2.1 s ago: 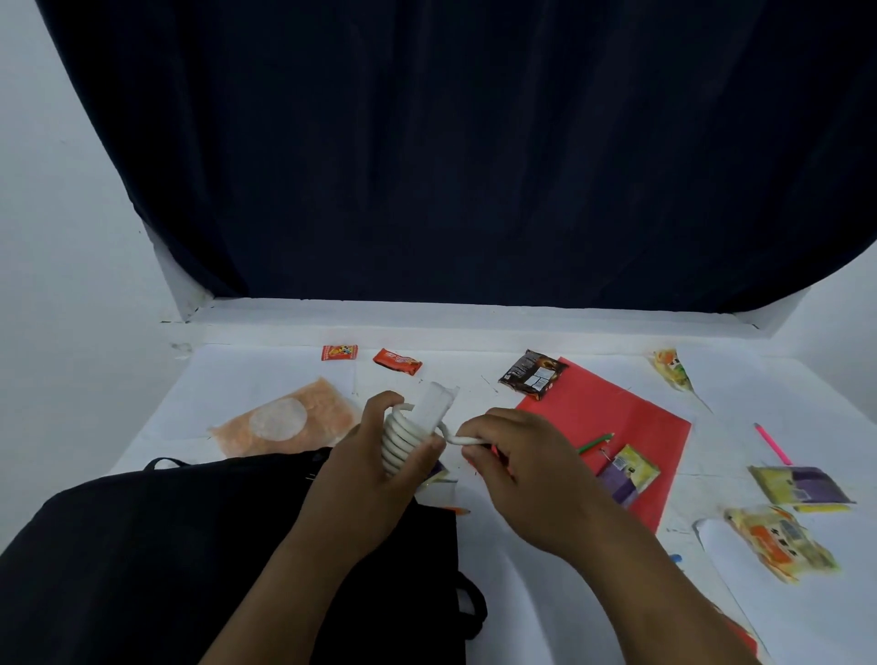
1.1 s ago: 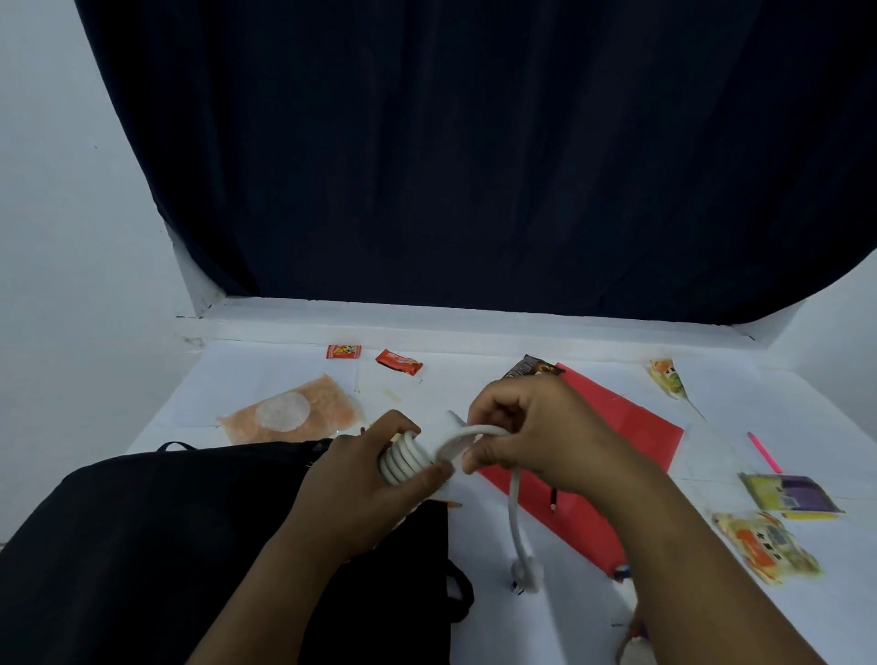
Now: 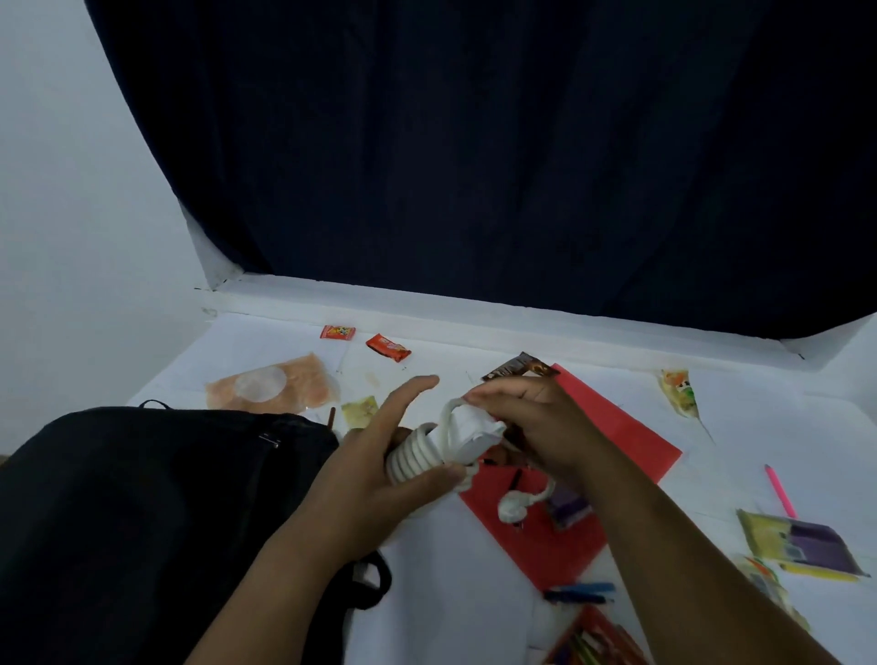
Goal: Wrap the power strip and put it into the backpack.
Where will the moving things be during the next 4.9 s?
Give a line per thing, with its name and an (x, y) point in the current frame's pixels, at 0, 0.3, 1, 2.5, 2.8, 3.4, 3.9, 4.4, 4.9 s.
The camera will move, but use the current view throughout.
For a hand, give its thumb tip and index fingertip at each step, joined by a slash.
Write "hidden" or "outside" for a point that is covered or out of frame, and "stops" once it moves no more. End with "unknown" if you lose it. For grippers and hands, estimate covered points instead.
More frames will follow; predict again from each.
white power strip with cord: (436, 448) (518, 480) (523, 473) (552, 502) (532, 499) (447, 516) (425, 530) (435, 506) (374, 504)
black backpack: (151, 535) (151, 535) (151, 535) (151, 535) (151, 535) (151, 535) (151, 535) (131, 579) (150, 587)
left hand: (464, 475)/(440, 375) (555, 474)/(544, 404) (558, 437)/(523, 421) (596, 485)/(575, 417) (578, 499)/(534, 453) (453, 447)/(450, 432) (417, 493)/(415, 464) (335, 574)/(307, 582) (78, 587)/(126, 561)
right hand: (470, 402)/(457, 406) (546, 434)/(544, 465) (655, 451)/(653, 454) (600, 455)/(602, 478) (595, 457)/(572, 458) (444, 556)/(508, 428) (399, 551)/(448, 460) (427, 516)/(465, 451) (373, 503)/(399, 437)

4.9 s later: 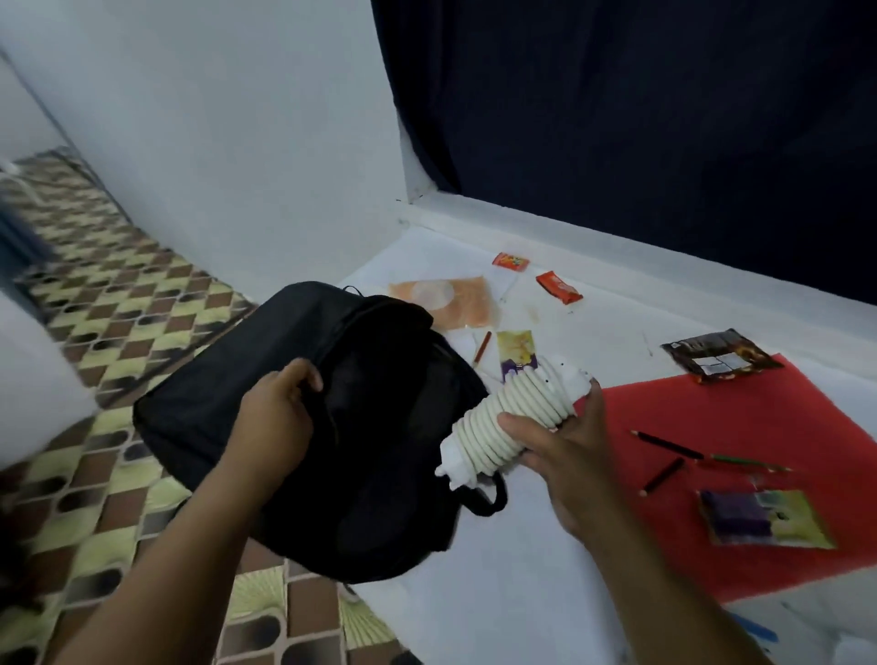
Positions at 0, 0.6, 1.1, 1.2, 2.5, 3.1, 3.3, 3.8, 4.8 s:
white power strip with cord: (504, 425) (418, 420) (324, 432) (324, 434) (316, 432) (368, 466) (344, 495) (352, 497) (354, 515)
black backpack: (329, 425) (326, 424) (351, 415) (355, 416) (356, 416) (349, 427) (351, 422) stops
left hand: (286, 400)/(314, 394) (303, 439)/(294, 385) (248, 392)/(270, 366) (243, 394)/(267, 367) (246, 398)/(269, 370) (236, 393)/(262, 363) (241, 397)/(265, 365) (246, 406)/(268, 374) (246, 411)/(267, 379)
right hand: (503, 424)/(545, 371) (398, 432)/(462, 361) (290, 465)/(371, 395) (288, 469)/(371, 402) (284, 449)/(350, 394) (367, 424)/(337, 396) (327, 465)/(300, 438) (334, 467)/(339, 417) (294, 469)/(311, 454)

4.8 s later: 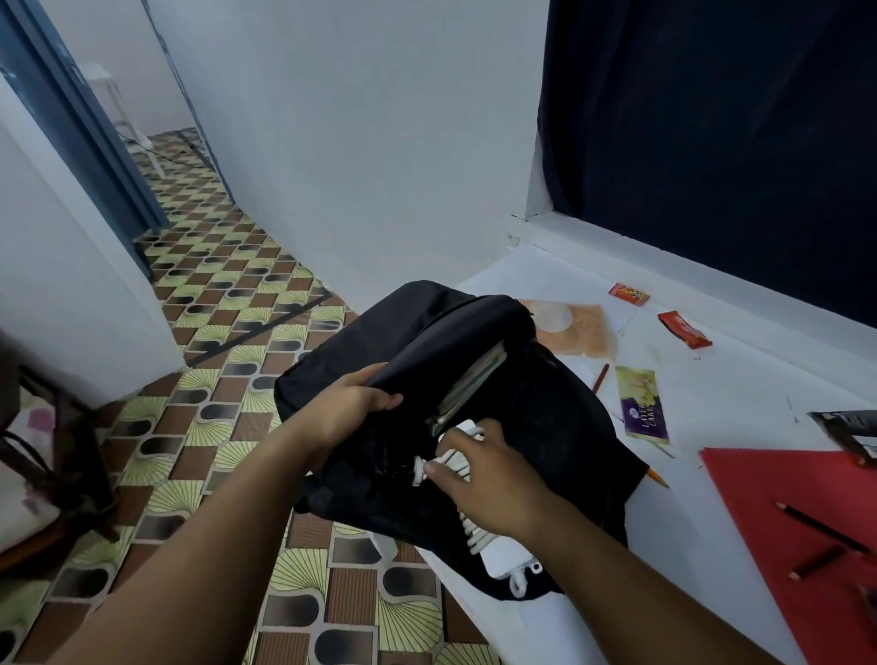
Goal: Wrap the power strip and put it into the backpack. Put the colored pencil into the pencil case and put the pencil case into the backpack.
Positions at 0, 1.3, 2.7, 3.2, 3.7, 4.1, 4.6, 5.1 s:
white power strip with cord: (482, 528) (420, 457) hidden hidden hidden hidden hidden hidden
black backpack: (445, 425) (460, 419) (429, 427) (409, 406) (422, 395) (443, 391) (523, 445) (523, 445)
left hand: (393, 403)/(414, 375) (404, 378)/(430, 347) (478, 389)/(457, 402) (560, 491)/(585, 473) (573, 444)/(583, 409) (588, 433)/(592, 406) (757, 647)/(747, 623) outside
right hand: (429, 469)/(441, 457) (421, 499)/(421, 413) (488, 482)/(489, 471) (624, 493)/(616, 481) (614, 510)/(619, 494) (659, 464)/(660, 450) outside outside

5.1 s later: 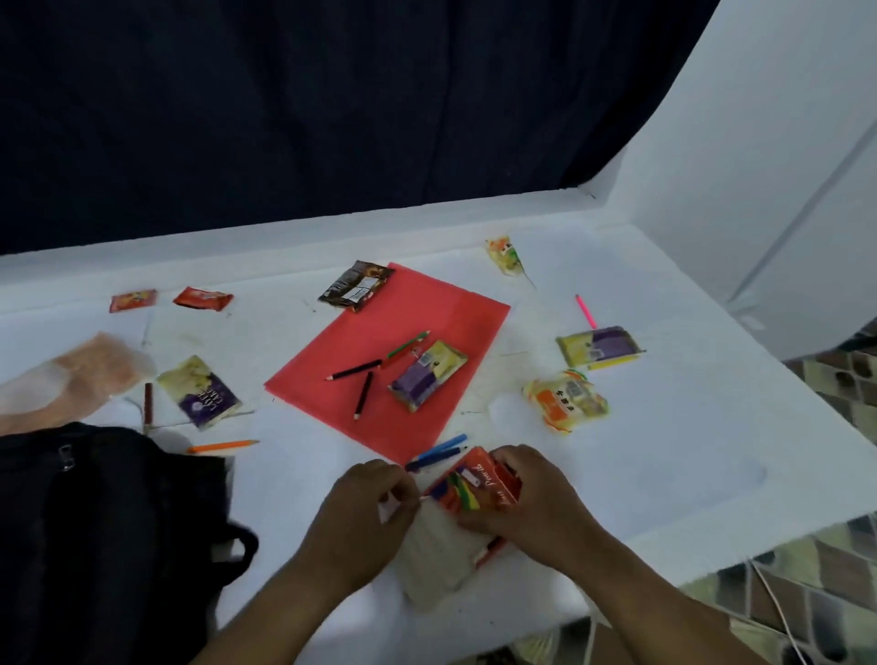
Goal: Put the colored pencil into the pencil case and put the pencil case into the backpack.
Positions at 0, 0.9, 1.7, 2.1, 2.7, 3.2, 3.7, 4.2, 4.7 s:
red colored pencil box: (459, 518) (358, 525) (372, 534) stops
light blue pencil: (441, 447) (441, 447) (451, 463) (385, 438) (336, 488) (368, 482) (374, 483) (381, 483) (387, 490)
dark blue pencil: (434, 459) (434, 459) (479, 418) (480, 430) (448, 451) (408, 456) (388, 474) (390, 476) (395, 487)
left hand: (415, 503)/(415, 506) (325, 504)/(303, 470) (450, 472)/(439, 452) (368, 457)/(369, 457) (308, 464)/(313, 457) (359, 476)/(355, 458) (375, 483)/(358, 437) (380, 487)/(372, 464) (384, 492)/(375, 475)
right hand: (456, 516)/(475, 474) (461, 469)/(451, 450) (497, 431)/(486, 426) (491, 436)/(480, 426) (457, 425)/(450, 444) (405, 434)/(414, 403) (384, 464)/(379, 429) (388, 482)/(382, 458) (392, 474)/(385, 459)

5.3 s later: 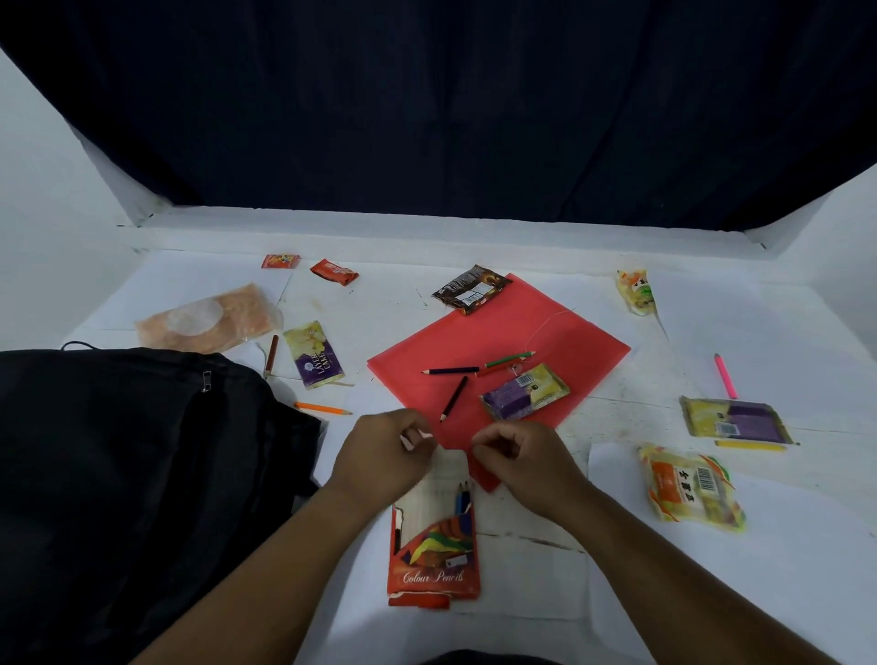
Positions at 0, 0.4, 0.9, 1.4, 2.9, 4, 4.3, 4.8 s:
dark brown pencil: (454, 398) (453, 397) (384, 393) (378, 430) (446, 484) (450, 507) stops
black pencil: (451, 370) (451, 370) (443, 386) (460, 440) (456, 492) (458, 505) stops
left hand: (427, 440)/(433, 440) (421, 421)/(428, 429) (347, 412)/(349, 419) (338, 442)/(344, 450) (429, 504)/(432, 484) (440, 513)/(445, 491) (441, 513)/(442, 495) (433, 506)/(442, 490)
right hand: (476, 447)/(470, 445) (486, 401)/(477, 395) (455, 387)/(436, 374) (460, 433)/(462, 412) (454, 504)/(455, 463) (462, 484)/(456, 472) (457, 487)/(456, 485) (484, 470)/(467, 464)

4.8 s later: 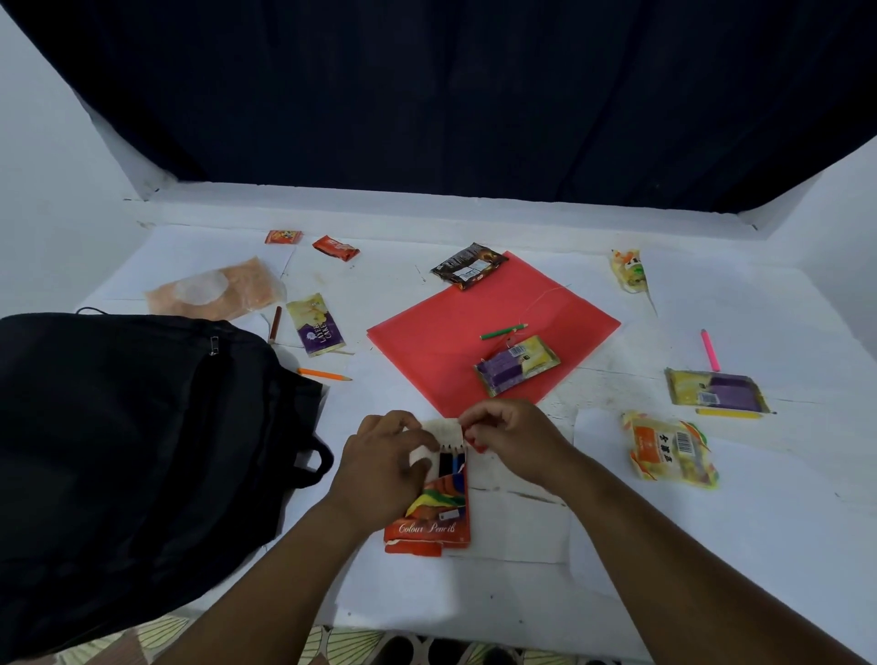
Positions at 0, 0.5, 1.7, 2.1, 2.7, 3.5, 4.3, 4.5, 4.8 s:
green pencil: (504, 330) (504, 330) (403, 337) (397, 393) (410, 413) (416, 441) (423, 455) (427, 456) (431, 464)
red pencil: (499, 346) (499, 346) (489, 324) (463, 384) (445, 440) (442, 453) (438, 462) stops
left hand: (427, 462)/(436, 448) (439, 373)/(450, 383) (394, 374)/(395, 377) (389, 425)/(394, 402) (411, 452)/(417, 442) (410, 465)/(421, 442) (415, 467)/(419, 439) (423, 474)/(424, 442) (417, 471)/(428, 453)
right hand: (475, 429)/(459, 424) (532, 374)/(519, 370) (513, 323)/(503, 319) (474, 393)/(475, 385) (453, 413)/(470, 402) (437, 433)/(446, 408) (441, 447)/(443, 431) (441, 455)/(442, 436) (455, 443)/(446, 434)

